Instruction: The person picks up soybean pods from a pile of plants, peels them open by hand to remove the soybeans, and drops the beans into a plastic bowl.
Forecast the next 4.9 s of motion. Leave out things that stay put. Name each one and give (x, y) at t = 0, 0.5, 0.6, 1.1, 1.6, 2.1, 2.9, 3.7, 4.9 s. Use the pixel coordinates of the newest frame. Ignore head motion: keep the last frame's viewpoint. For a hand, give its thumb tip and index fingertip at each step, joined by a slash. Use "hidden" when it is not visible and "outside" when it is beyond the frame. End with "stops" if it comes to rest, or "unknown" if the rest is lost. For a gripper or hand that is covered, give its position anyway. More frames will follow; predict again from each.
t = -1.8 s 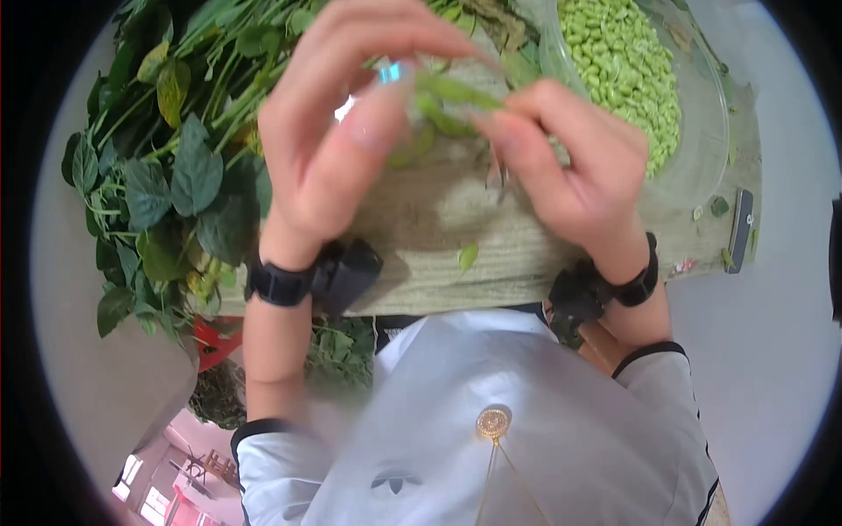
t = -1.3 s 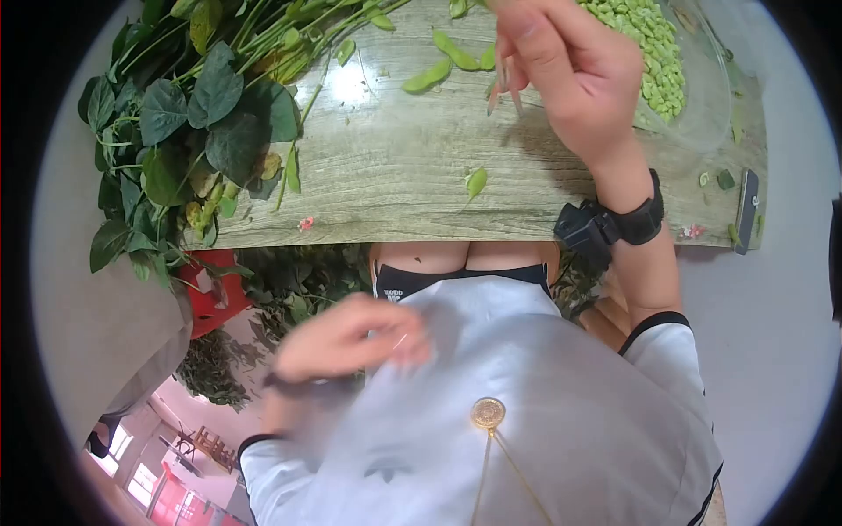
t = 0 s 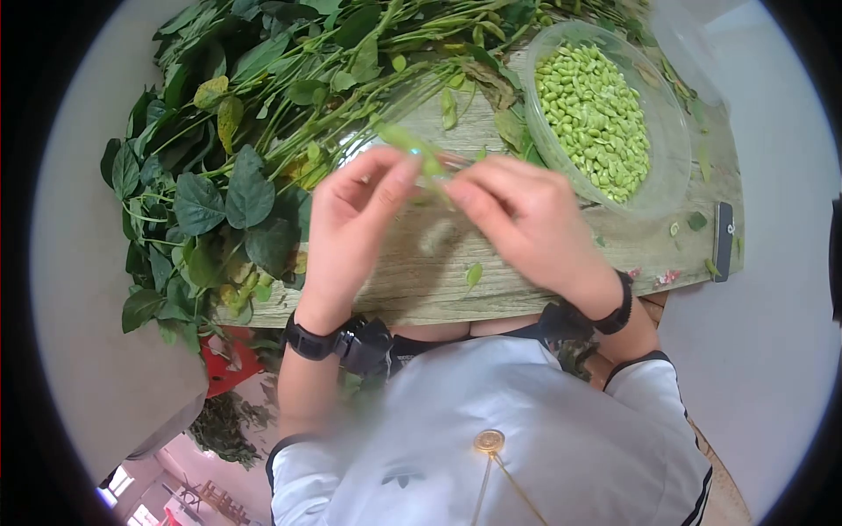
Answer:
green soybean pod: (410, 146) (377, 144) (365, 139) (340, 139) (325, 138) (380, 122) (435, 138) (425, 148) (447, 155)
left hand: (415, 167)/(426, 161) (359, 147)/(408, 151) (343, 146)/(380, 161) (322, 145)/(343, 165) (313, 141)/(328, 164) (376, 137)/(387, 128) (399, 124)/(420, 162) (405, 151)/(429, 159) (448, 171)/(440, 174)
right hand: (460, 192)/(460, 177) (458, 162)/(452, 77) (448, 159)/(431, 57) (408, 138)/(389, 14) (377, 122)/(320, 47) (453, 96)/(435, 104) (458, 153)/(453, 130) (463, 165)/(452, 139) (456, 140)/(448, 161)

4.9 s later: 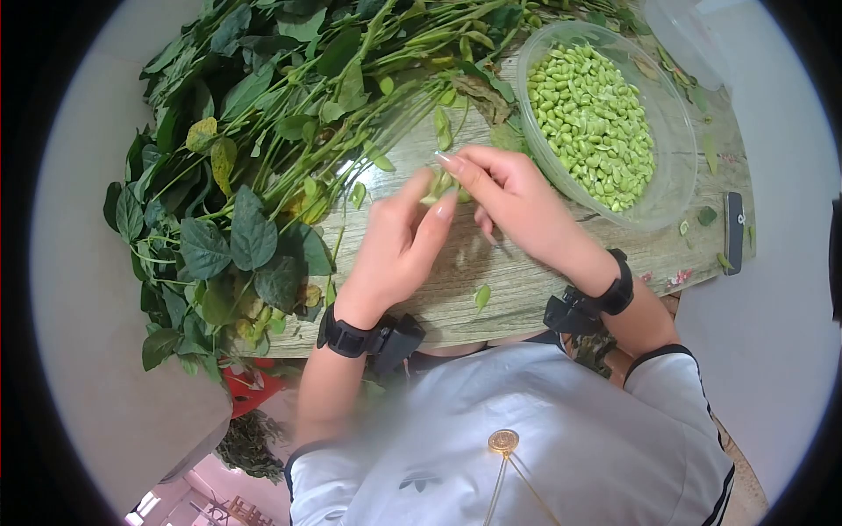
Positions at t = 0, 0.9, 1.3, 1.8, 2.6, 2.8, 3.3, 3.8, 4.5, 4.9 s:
green soybean pod: (443, 183) (447, 186) (452, 198) (452, 208) (441, 215) (439, 210) (435, 198) (642, 339) hidden hidden
left hand: (445, 200)/(438, 202) (429, 184)/(426, 222) (431, 183)/(416, 238) (452, 202)/(440, 244) (438, 204)/(425, 242) (425, 205)/(427, 237) (403, 184)/(449, 193) (401, 172)/(415, 199) (633, 125)/(645, 58) (436, 59)/(453, 46)
right hand: (450, 168)/(445, 188) (455, 165)/(442, 188) (451, 179)/(444, 192) (459, 190)/(460, 191) (442, 210)/(458, 200) (446, 197)/(452, 189) (458, 187)/(464, 180) (687, 307)/(628, 349) (689, 262)/(623, 334) (521, 238)/(469, 270)

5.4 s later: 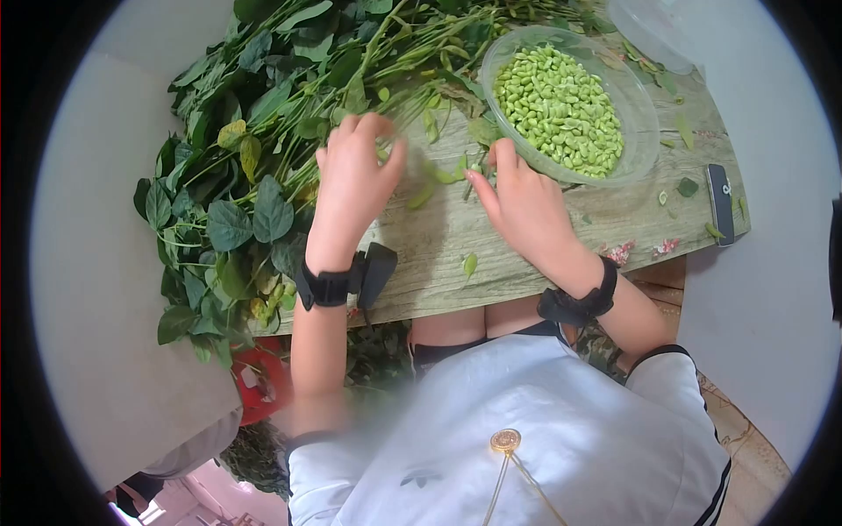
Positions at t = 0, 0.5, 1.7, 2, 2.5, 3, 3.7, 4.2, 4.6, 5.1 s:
green soybean pod: (441, 174) (441, 174) (429, 159) (423, 151) (441, 168) (434, 160) (435, 164) (430, 153) (421, 154) (413, 151)
left hand: (401, 144)/(390, 135) (418, 208)/(387, 198) (237, 248)/(219, 198) (385, 124)/(393, 150) (404, 131)/(421, 174) (408, 136)/(421, 164) (422, 156)/(439, 165) (423, 147)/(428, 174) (408, 146)/(412, 171) (387, 98)/(407, 116)
right hand: (478, 176)/(501, 167) (477, 180)/(493, 176) (443, 169)/(424, 144) (424, 145)/(412, 108) (441, 169)/(438, 136) (443, 163)/(439, 135) (439, 153)/(448, 160) (441, 143)/(445, 150) (434, 151)/(429, 158) (430, 148)/(423, 166)

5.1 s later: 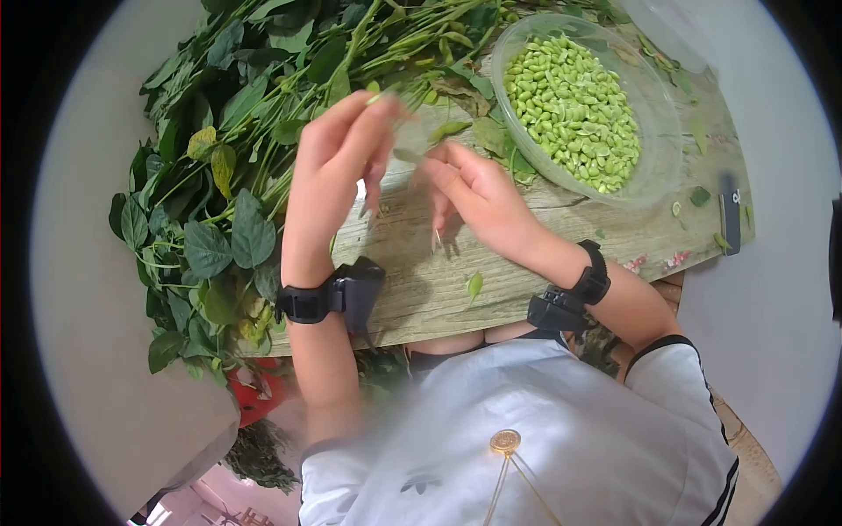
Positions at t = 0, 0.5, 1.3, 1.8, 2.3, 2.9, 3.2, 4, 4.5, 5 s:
green soybean pod: (408, 155) (403, 164) (421, 167) (433, 169) hidden hidden hidden hidden hidden hidden
soybean stalk with pods: (357, 37) (357, 37) (357, 37) (357, 37) (357, 37) (350, 39) (343, 50) (349, 48) (355, 30) (354, 41)
left hand: (377, 102)/(403, 123) (343, 34)/(361, 24) (424, 187)/(409, 171) (415, 169)/(408, 167) (376, 101)/(359, 98) (366, 86)/(353, 94) (356, 98)/(350, 111) (340, 105)/(353, 65) (338, 105)/(348, 56) (344, 116)/(347, 65)
right hand: (430, 160)/(421, 179) (423, 182)/(413, 177) (433, 177)/(466, 174) (418, 186)/(441, 195) (686, 284)/(611, 373) (480, 129)/(427, 227) (385, 78)/(374, 108) (364, 81)/(370, 116) (366, 77)/(398, 78) (362, 97)/(395, 120)

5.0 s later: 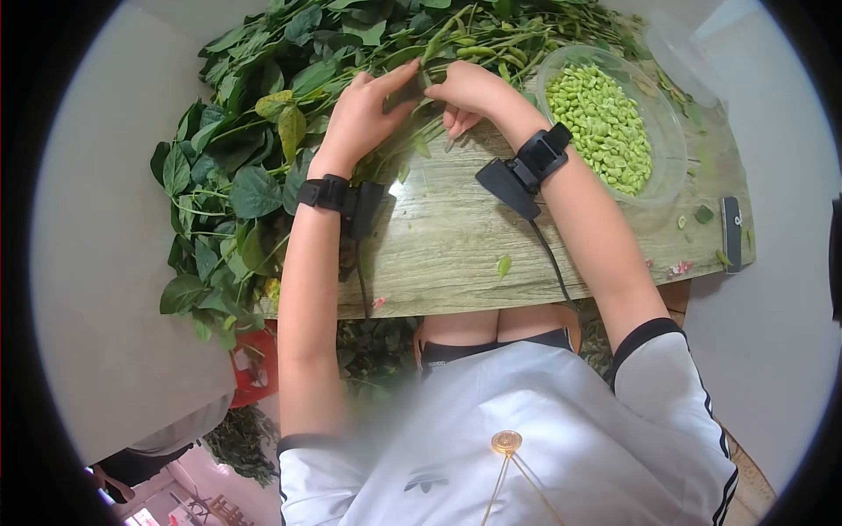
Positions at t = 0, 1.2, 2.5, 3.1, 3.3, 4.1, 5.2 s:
green soybean pod: hidden (468, 37) (516, 113) (521, 119) (530, 110) (519, 117) (498, 119)
soybean stalk with pods: (434, 42) (441, 25) (440, 37) stops
left hand: (408, 104)/(419, 62) (464, 68)/(453, 32) (493, 108)/(517, 130) (486, 103)/(521, 114) (507, 115)/(539, 130) (483, 96)/(480, 178) (470, 111)/(508, 149)
right hand: (426, 92)/(450, 116) (481, 40)/(485, 32) (512, 133)/(502, 98) (529, 136)/(514, 105) (534, 128)/(526, 108) (537, 122)/(518, 125) (528, 141)/(512, 119)

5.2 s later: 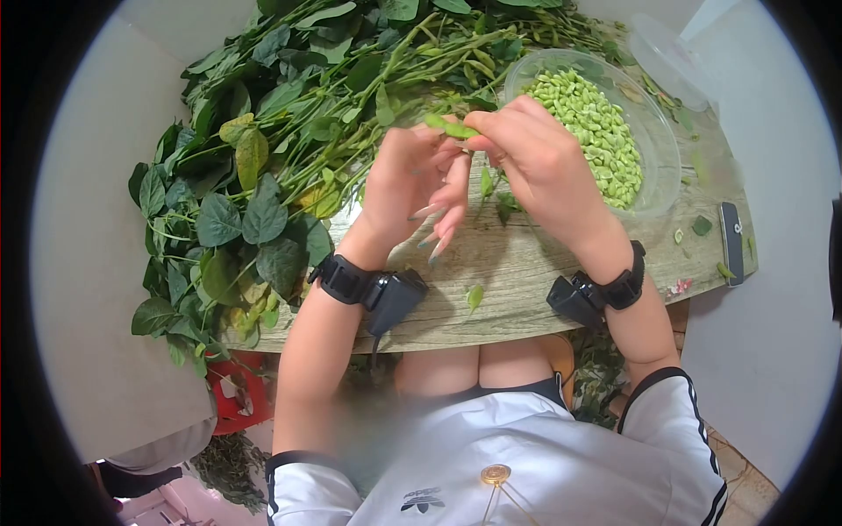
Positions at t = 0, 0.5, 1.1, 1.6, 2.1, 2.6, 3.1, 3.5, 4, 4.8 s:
green soybean pod: (451, 126) (454, 131) (450, 137) (476, 142) (475, 144) (471, 149) (471, 156) (464, 156) (459, 165) (473, 145)
left hand: (417, 119)/(466, 160) (446, 138)/(463, 154) (463, 140)/(470, 154) (459, 132)/(485, 171) (466, 136)/(469, 171) (452, 138)/(466, 167) (460, 149)/(456, 184) (452, 156)/(446, 179) (452, 165)/(444, 184) (460, 139)/(471, 173)
right hand: (489, 149)/(467, 125) (475, 126)/(475, 156) (485, 115)/(471, 157) (482, 120)/(486, 175) (473, 135)/(480, 144) (476, 130)/(481, 141) (470, 143)/(475, 146) (469, 143)/(480, 149) (465, 154)/(479, 161) (488, 133)/(479, 129)

